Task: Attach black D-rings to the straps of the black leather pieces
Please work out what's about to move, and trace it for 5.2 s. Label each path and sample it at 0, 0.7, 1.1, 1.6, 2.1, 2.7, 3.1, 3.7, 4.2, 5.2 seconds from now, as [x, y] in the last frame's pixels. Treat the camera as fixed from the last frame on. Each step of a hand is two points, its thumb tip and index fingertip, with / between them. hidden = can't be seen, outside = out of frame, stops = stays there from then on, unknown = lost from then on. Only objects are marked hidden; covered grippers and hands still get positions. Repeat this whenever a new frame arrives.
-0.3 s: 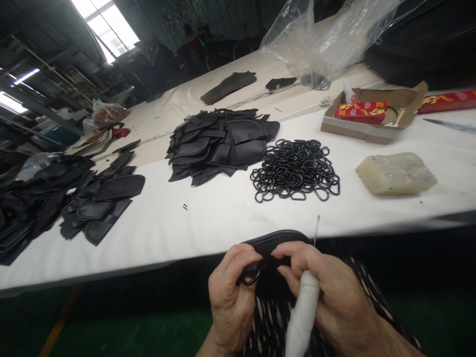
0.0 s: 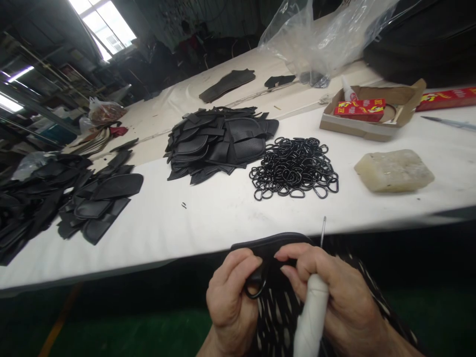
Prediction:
awl with white wrapped handle: [314, 309] [300, 328] [295, 329] [301, 311] outside [318, 312] [292, 251] [290, 267] [273, 272] [267, 269]
black leather piece with strap: [269, 253] [273, 256] [268, 260] [270, 257] [271, 275] [255, 260] [251, 240] stops
left hand: [252, 272]/[262, 270] [257, 279]/[268, 270] [259, 278]/[273, 276] [250, 273]/[264, 299] [262, 288]/[264, 280] [257, 267]/[270, 269] [252, 235]/[264, 243] [254, 235]/[266, 238] [256, 238]/[266, 244] [258, 243]/[269, 255]
right hand: [294, 271]/[303, 294] [295, 295]/[291, 314] [287, 290]/[287, 309] [292, 274]/[291, 293] [282, 321]/[281, 336] [282, 275]/[295, 292] [271, 233]/[284, 237] [275, 243]/[281, 251] [266, 246]/[267, 255] [266, 245]/[267, 257]

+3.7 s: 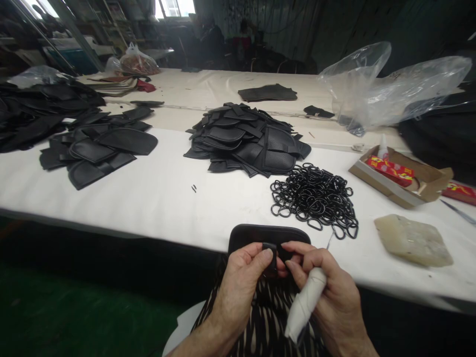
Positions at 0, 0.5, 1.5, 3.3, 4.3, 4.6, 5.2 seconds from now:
awl with white wrapped handle: [308, 298] [287, 296] [281, 292] outside outside [451, 320] [380, 294]
black leather piece with strap: [269, 249] [270, 250] [269, 252] hidden [282, 243] [285, 251] [286, 251]
left hand: [273, 248]/[283, 256] [274, 252]/[282, 263] [275, 258]/[280, 275] unknown
right hand: [294, 265]/[301, 277] [284, 265]/[285, 276] [285, 264]/[285, 278] outside outside [389, 282]/[387, 288] [337, 264]/[335, 277]

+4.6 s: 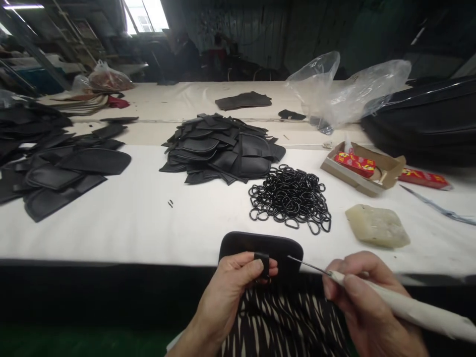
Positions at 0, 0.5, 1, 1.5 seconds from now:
awl with white wrapped handle: [398, 303] [343, 288] [339, 278] [380, 293]
right hand: [348, 275]/[349, 281] [304, 265]/[306, 277] [302, 264]/[306, 273] [333, 270]/[339, 284]

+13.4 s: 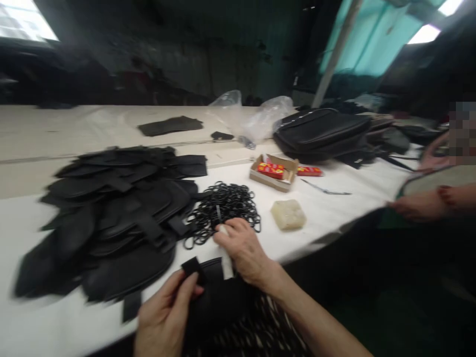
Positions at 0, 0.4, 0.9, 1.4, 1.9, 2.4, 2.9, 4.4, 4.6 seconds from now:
awl with white wrapped handle: [225, 250] [241, 258] [199, 269] [219, 266] [222, 264] [241, 244] [225, 243] [222, 282] [208, 303]
black leather piece with strap: [212, 296] [208, 302] [192, 320] [194, 324] [199, 328] [201, 325] [203, 322] [201, 324] [195, 332]
left hand: [195, 280]/[192, 287] [191, 284]/[198, 288] [186, 303]/[192, 316] [186, 301]/[189, 326] [187, 292]/[188, 316] [190, 288]/[188, 312] [194, 285]/[192, 306] [193, 279]/[199, 291] [193, 278]/[200, 292]
right hand: [220, 246]/[213, 244] [235, 248]/[224, 247] [191, 262]/[181, 268] [212, 256]/[203, 262] [216, 252]/[211, 258] [231, 237]/[227, 239] [226, 235]/[218, 242] [212, 257]/[206, 256] [207, 269]/[194, 273]

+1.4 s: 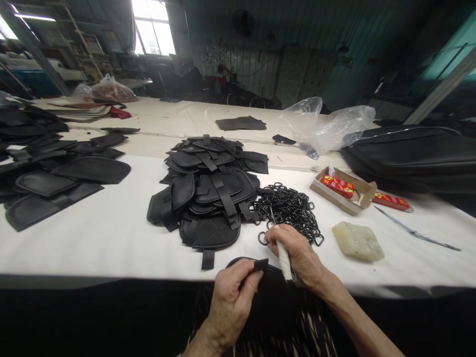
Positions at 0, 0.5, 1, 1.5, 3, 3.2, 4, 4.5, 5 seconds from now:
awl with white wrapped handle: [283, 256] [286, 256] [307, 246] [290, 238] [294, 271] [283, 283] [279, 296] [293, 270] [300, 270]
black leather piece with strap: [264, 293] [268, 298] [269, 297] [270, 295] [269, 296] [263, 299] [259, 297] [268, 292] [260, 269]
black D-ring: hidden hidden hidden hidden [271, 238] [268, 241] [262, 259] [265, 257] hidden
left hand: [259, 271]/[259, 292] [260, 264]/[258, 283] [261, 262]/[257, 281] [264, 261]/[260, 278] [264, 256]/[267, 269] [264, 255]/[268, 269] [262, 257]/[267, 251] [262, 255]/[267, 251] [257, 265]/[266, 289]
right hand: [277, 245]/[269, 246] [282, 242]/[276, 245] [296, 235]/[292, 236] [291, 231]/[283, 235] [285, 245]/[282, 242] [281, 253]/[274, 251] [275, 268]/[268, 271] [270, 254]/[280, 256] [276, 248]/[287, 253]

